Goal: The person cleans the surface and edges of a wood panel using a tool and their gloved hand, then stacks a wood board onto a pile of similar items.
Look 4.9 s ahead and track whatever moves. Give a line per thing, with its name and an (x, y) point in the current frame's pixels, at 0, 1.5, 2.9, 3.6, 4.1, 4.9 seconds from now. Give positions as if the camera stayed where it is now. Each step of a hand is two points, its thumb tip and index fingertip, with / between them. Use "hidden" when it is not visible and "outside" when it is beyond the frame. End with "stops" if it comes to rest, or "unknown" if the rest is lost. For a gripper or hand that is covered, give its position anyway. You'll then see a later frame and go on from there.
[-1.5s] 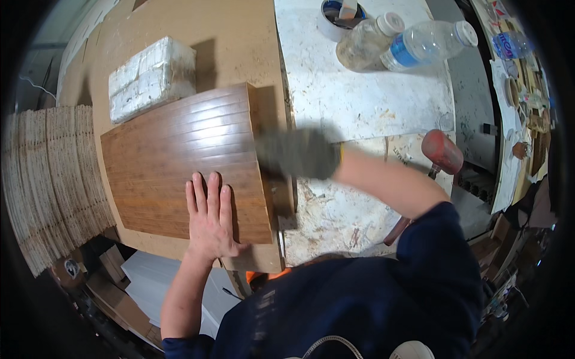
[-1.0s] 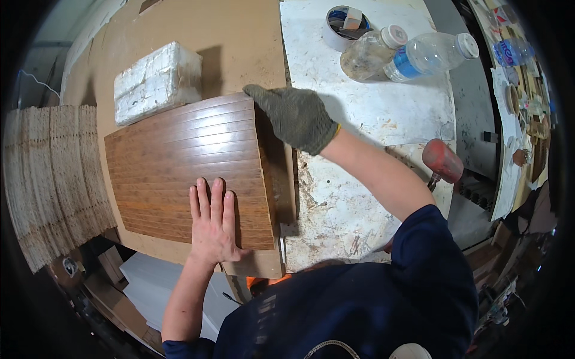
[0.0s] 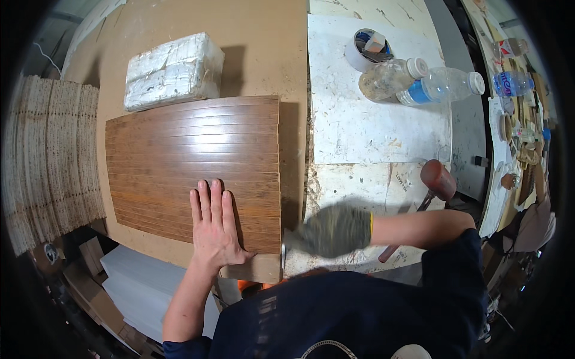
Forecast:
left hand: (249, 247)/(224, 189) (254, 243)/(222, 185) (246, 229)/(221, 177) (276, 236)/(287, 234) (284, 237)/(279, 238) (279, 238)/(278, 237)
right hand: (299, 239)/(280, 229) (317, 148)/(319, 122) (301, 259)/(303, 235) (281, 226)/(285, 208) (280, 227)/(284, 212) (279, 228)/(284, 215)

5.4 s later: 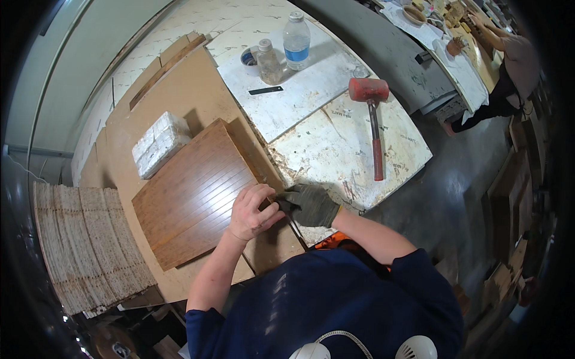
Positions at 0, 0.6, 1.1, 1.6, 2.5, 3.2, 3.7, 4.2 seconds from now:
black utility knife blade: (266, 90) (255, 92) (278, 128) (256, 125) (218, 119) (223, 123) (227, 127) hidden
left hand: (281, 214)/(274, 207) (284, 214)/(275, 208) (285, 214)/(276, 208) (245, 174)/(235, 159) (207, 146)/(199, 137) stops
right hand: (285, 209)/(280, 197) (261, 111)/(263, 90) (285, 136)/(293, 131) (271, 132)/(257, 114) (235, 131)/(222, 121) (253, 174)/(242, 166) (237, 137)/(228, 131) (254, 174)/(240, 160)

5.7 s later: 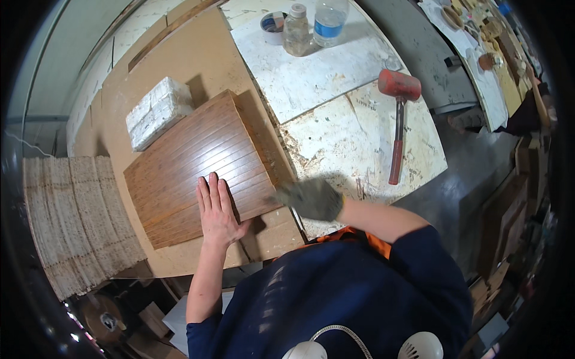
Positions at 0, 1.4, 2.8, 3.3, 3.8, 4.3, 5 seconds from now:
black utility knife blade: hidden hidden (236, 86) (260, 125) (237, 87) (235, 88) (233, 90)
left hand: (247, 216)/(220, 179) (260, 216)/(223, 179) unknown
right hand: (288, 202)/(272, 195) (278, 135)/(261, 136) (258, 85)/(241, 81) (283, 124)/(259, 125) (263, 83)/(242, 81) (289, 148)/(269, 149) (259, 82)/(238, 81)

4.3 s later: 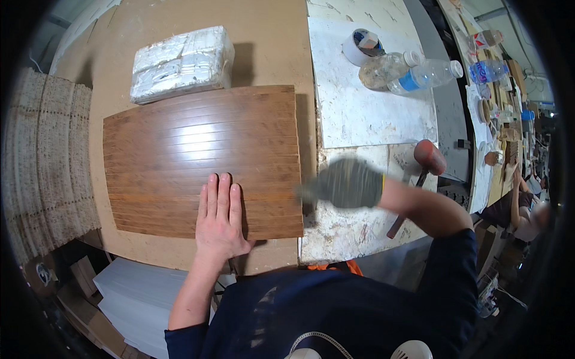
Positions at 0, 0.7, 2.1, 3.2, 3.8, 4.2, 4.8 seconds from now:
black utility knife blade: (291, 82) (288, 82) hidden (349, 96) (357, 102) stops
right hand: (319, 173)/(300, 166) (317, 89)/(296, 75) (310, 242)/(293, 231) (345, 123)/(350, 101) (245, 152)/(269, 103) (305, 240)/(316, 206) (282, 213)/(287, 191)

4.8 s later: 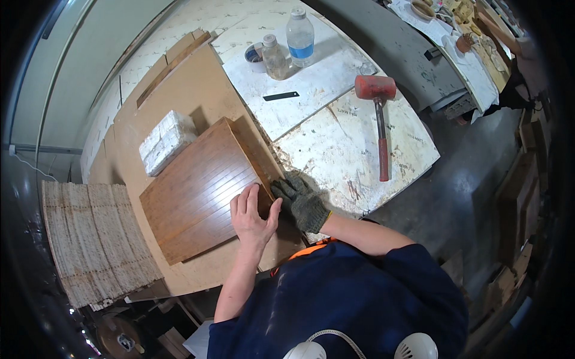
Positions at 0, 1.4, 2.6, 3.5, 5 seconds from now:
left hand: (276, 202)/(256, 187) (266, 187)/(258, 197) (266, 186)/(258, 196) (265, 187)/(258, 194) (248, 199)/(236, 198)

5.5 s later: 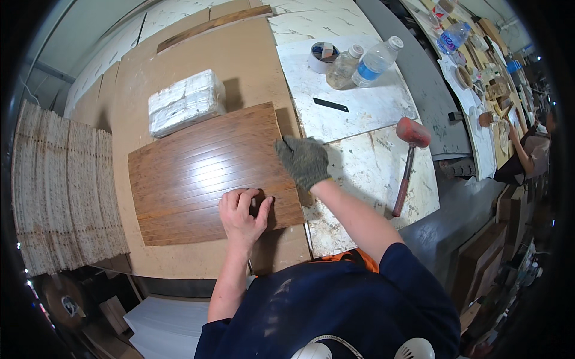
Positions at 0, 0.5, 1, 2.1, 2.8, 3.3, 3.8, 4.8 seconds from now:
black utility knife blade: (331, 105) (326, 102) (323, 100) (281, 103) (277, 100) (278, 95) (279, 96) hidden
left hand: (267, 199)/(257, 194) (270, 199)/(259, 194) (271, 148)/(264, 141) (238, 122)/(240, 116) (238, 124)/(240, 116) (238, 121)/(241, 115) (238, 120)/(241, 115) (251, 234)/(228, 188)
right hand: (276, 146)/(286, 146) (308, 109)/(314, 99) (334, 109)/(335, 107) (288, 103)/(292, 101) (287, 103)/(282, 100) (289, 108)/(293, 110) (288, 101)/(290, 101) (318, 238)/(298, 231)

